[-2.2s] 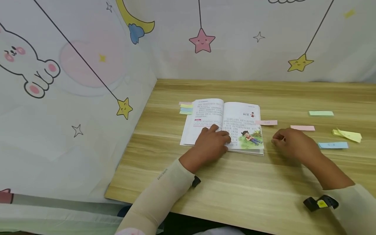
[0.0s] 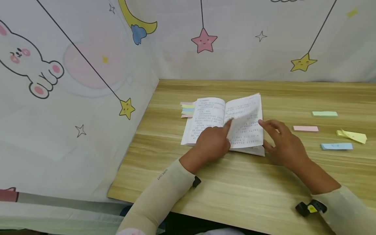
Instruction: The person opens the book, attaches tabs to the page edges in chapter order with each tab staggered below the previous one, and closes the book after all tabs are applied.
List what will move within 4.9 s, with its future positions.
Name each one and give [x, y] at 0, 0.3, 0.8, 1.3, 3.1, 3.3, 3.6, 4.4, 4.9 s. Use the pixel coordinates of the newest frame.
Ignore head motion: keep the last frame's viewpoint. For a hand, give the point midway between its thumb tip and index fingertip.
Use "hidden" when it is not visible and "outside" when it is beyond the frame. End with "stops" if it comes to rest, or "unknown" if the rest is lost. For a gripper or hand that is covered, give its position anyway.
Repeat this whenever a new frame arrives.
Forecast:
left hand: [225, 129] [216, 119] [227, 141] [225, 138] [226, 133] [215, 117] [228, 142] [229, 145] [229, 145]
right hand: [256, 136] [254, 142] [256, 138] [254, 142] [255, 134] [257, 132] [258, 134] [252, 136] [249, 131]

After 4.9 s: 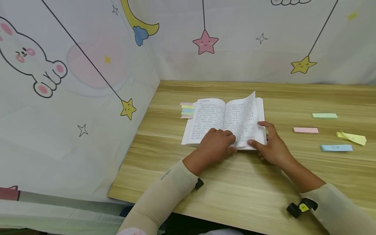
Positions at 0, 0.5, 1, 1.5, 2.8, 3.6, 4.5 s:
left hand: [230, 146] [217, 120] [232, 145] [233, 144] [231, 144] [226, 140] [228, 138]
right hand: [249, 132] [250, 140] [250, 134] [250, 144] [251, 133] [249, 141] [250, 141]

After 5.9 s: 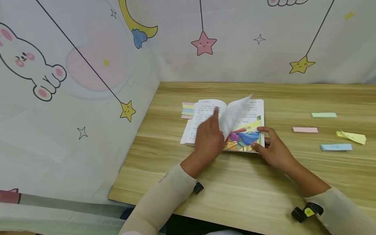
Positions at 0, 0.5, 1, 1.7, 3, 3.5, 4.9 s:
yellow sticky tab: [353, 137] [353, 137] [353, 137] [353, 137] [353, 137] [353, 137] [339, 134]
blue sticky tab: [336, 147] [336, 147] [336, 147] [336, 147] hidden [324, 148] [334, 148]
left hand: [219, 123] [233, 144] unknown
right hand: [250, 136] [249, 136] [249, 140] [248, 139] [304, 138] [323, 146] [334, 133]

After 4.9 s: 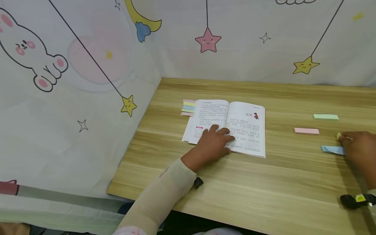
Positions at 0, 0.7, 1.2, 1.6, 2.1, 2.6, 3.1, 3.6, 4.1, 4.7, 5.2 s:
yellow sticky tab: [342, 136] [342, 135] hidden hidden hidden hidden hidden [272, 128] [233, 92] [186, 122] [188, 123]
right hand: [336, 135] [323, 131] [266, 127] [257, 126] [257, 127] [257, 127] [260, 130] [273, 141] [259, 142] [252, 140] [259, 136]

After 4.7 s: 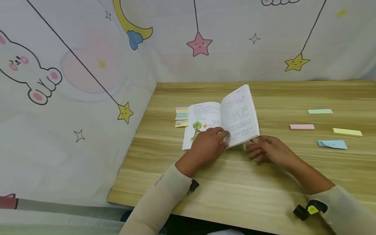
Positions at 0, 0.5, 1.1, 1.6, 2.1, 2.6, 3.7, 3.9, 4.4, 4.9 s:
left hand: [224, 139] [227, 143] [231, 139] [226, 135] [234, 146] [213, 119] [225, 137] [231, 145] [214, 123] [229, 143]
right hand: [248, 139] [254, 134] [248, 147] stops

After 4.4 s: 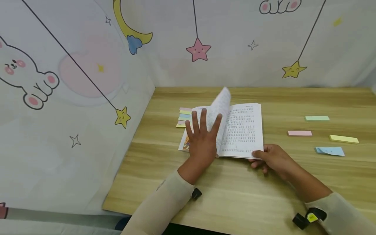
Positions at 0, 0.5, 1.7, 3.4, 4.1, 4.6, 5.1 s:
blue sticky tab: [330, 151] [330, 151] [330, 151] hidden [318, 150] [281, 142] [267, 136]
left hand: [213, 128] [228, 149] [215, 130] [225, 153] [226, 153] unknown

